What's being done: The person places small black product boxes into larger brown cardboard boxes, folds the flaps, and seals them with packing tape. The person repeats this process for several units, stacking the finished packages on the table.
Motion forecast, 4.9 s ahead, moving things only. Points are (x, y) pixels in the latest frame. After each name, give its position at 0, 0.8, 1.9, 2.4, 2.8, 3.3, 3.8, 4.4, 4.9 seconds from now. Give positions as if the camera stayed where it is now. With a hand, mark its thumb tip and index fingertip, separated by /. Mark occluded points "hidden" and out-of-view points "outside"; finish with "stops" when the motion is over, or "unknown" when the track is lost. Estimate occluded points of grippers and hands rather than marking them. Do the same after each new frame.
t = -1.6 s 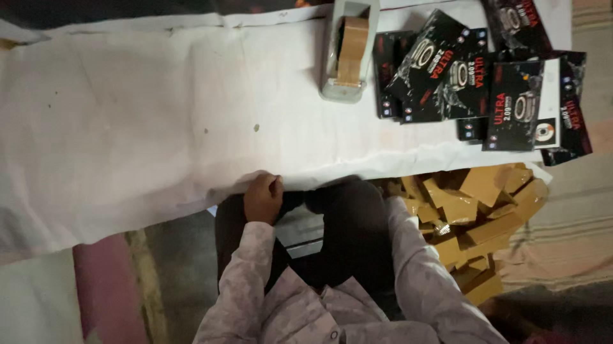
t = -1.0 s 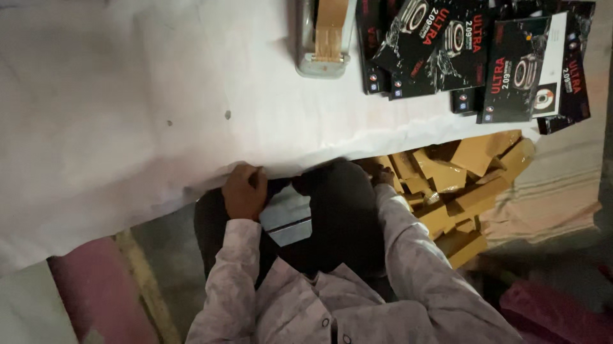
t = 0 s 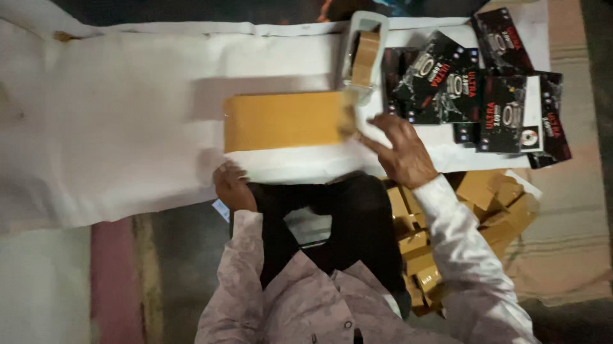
brown cardboard box: (287, 120) (256, 117) (282, 149) (288, 153) (291, 155) stops
left hand: (227, 170)/(232, 168) (278, 131)/(234, 89) (272, 122)/(249, 112) (266, 116)/(267, 113) (264, 113)/(263, 104) (268, 112)/(269, 113) (269, 114)/(269, 115) (274, 118)/(274, 117) (296, 128)/(281, 105)
right hand: (389, 149)/(366, 132) (386, 152)/(385, 142) (280, 138)/(288, 105) (297, 119)/(297, 112) (299, 116)/(302, 109) (294, 123)/(305, 101) (292, 122)/(306, 98) (296, 122)/(304, 102) (303, 116)/(304, 112)

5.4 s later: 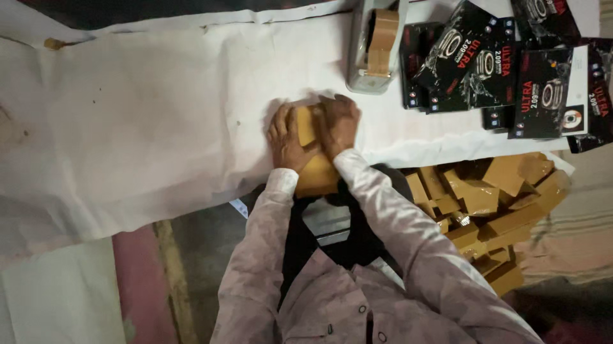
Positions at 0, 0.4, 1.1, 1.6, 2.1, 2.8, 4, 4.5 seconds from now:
brown cardboard box: (313, 151) (315, 153) (339, 144) (339, 142) (338, 140) (321, 156) stops
strip of brown packing tape: hidden hidden (377, 68) (370, 88) (362, 99) (321, 92) (316, 113) (325, 114)
left hand: (320, 145)/(292, 109) (332, 145)/(301, 109) (361, 136)/(349, 96) (361, 136)/(350, 93) (355, 139)/(339, 93) (337, 147)/(292, 98) (339, 145)/(298, 97) (340, 140)/(309, 104)
right hand: (321, 111)/(325, 100) (380, 64)/(384, 69) (381, 72)/(387, 73) (369, 93)/(371, 99) (367, 110)/(369, 111) (322, 107)/(315, 81) (316, 115)/(315, 109) (349, 152)/(336, 132)

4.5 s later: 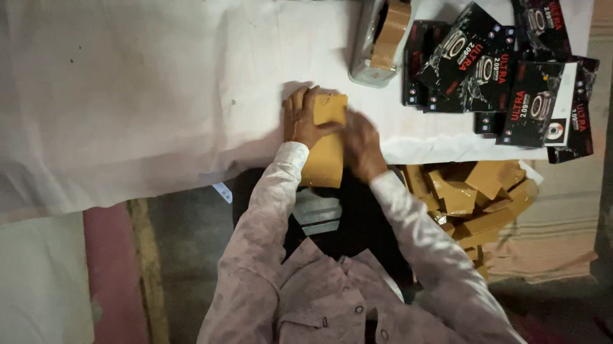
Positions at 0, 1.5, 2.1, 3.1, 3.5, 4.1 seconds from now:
brown cardboard box: (324, 140) (339, 94) (339, 95) (335, 96) (339, 92) (336, 98)
black ULTRA product box: (460, 49) (460, 49) (460, 49) (465, 52) (465, 35) (416, 48)
left hand: (341, 127)/(316, 86) (336, 81)/(320, 73) (316, 69)/(319, 69) stops
right hand: (349, 141)/(340, 118) (352, 86)/(364, 75) (383, 78)/(384, 56) (440, 57)/(481, 67) (442, 50)/(472, 56) (401, 72)/(417, 60)

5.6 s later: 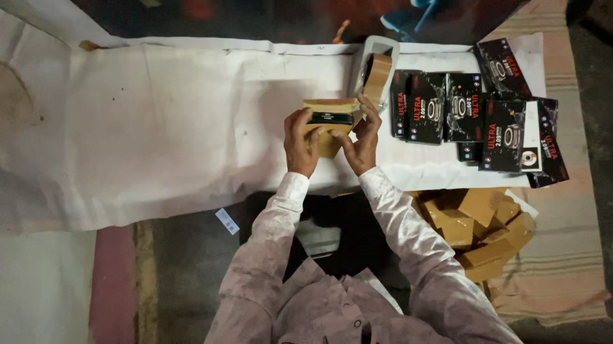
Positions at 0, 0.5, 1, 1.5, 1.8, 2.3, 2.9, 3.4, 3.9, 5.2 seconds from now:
brown cardboard box: (329, 130) (331, 130) (328, 130) (329, 146) (313, 154) (342, 159) (341, 156) (340, 157) (306, 164) (307, 167)
strip of brown packing tape: hidden hidden hidden hidden hidden (371, 94) (369, 108) (364, 119) (303, 118) (304, 134)
left hand: (321, 126)/(309, 110) (323, 116)/(312, 101) (317, 124)/(327, 102) (327, 126)/(327, 112) (308, 119)/(305, 113) (347, 128)/(352, 119) (343, 127)/(346, 118) (341, 127)/(342, 113) (294, 132)/(287, 125) (288, 130)/(283, 127)
right hand: (333, 130)/(356, 106) (340, 120)/(351, 107) (343, 118)/(359, 101) (345, 120)/(350, 112) (358, 127)/(363, 117) (369, 96)/(373, 99) (369, 115)/(371, 119) (363, 120)/(365, 124) (307, 121)/(309, 120) (300, 126)/(322, 130)

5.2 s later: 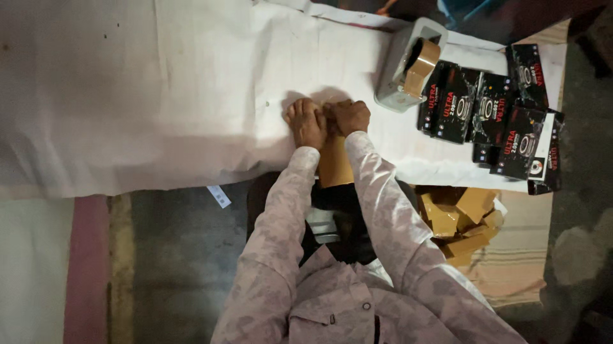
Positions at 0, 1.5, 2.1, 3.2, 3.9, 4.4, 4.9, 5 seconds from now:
brown cardboard box: (331, 151) (335, 152) (336, 142) (330, 138) (329, 135) (336, 138) (340, 138) (331, 141)
strip of brown packing tape: (330, 115) (343, 117) hidden hidden hidden hidden hidden hidden
left hand: (321, 110)/(315, 105) (337, 118)/(333, 112) (316, 115)/(313, 97) (316, 139)/(317, 113) (324, 136)/(310, 113) (328, 149)/(324, 121) (311, 141)/(297, 128) (303, 136)/(290, 131)
right hand: (329, 105)/(349, 113) (346, 125)/(367, 102) (360, 132)/(378, 115) (350, 130)/(356, 119) (340, 149)/(356, 116) (352, 154)/(354, 131) (353, 160)/(359, 133) (358, 144)/(373, 122)

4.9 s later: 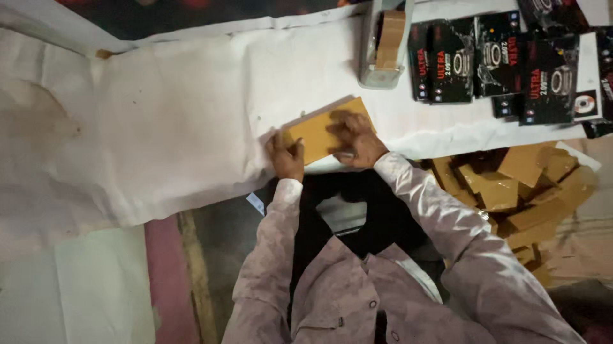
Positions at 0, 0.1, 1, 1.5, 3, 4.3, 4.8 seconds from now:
brown cardboard box: (324, 132) (319, 137) (326, 129) (328, 129) (330, 128) (333, 122) (343, 119)
left hand: (299, 142)/(284, 132) (292, 139)/(283, 137) (297, 124)/(281, 122) (296, 125)/(292, 126) (298, 123)/(291, 125) (293, 120)/(290, 112) (317, 117)/(301, 103)
right hand: (340, 151)/(338, 123) (343, 134)/(352, 108) (357, 120)/(367, 102) (362, 117)/(368, 101) (360, 117)/(369, 99) (367, 113)/(374, 95) (380, 106)/(381, 93)

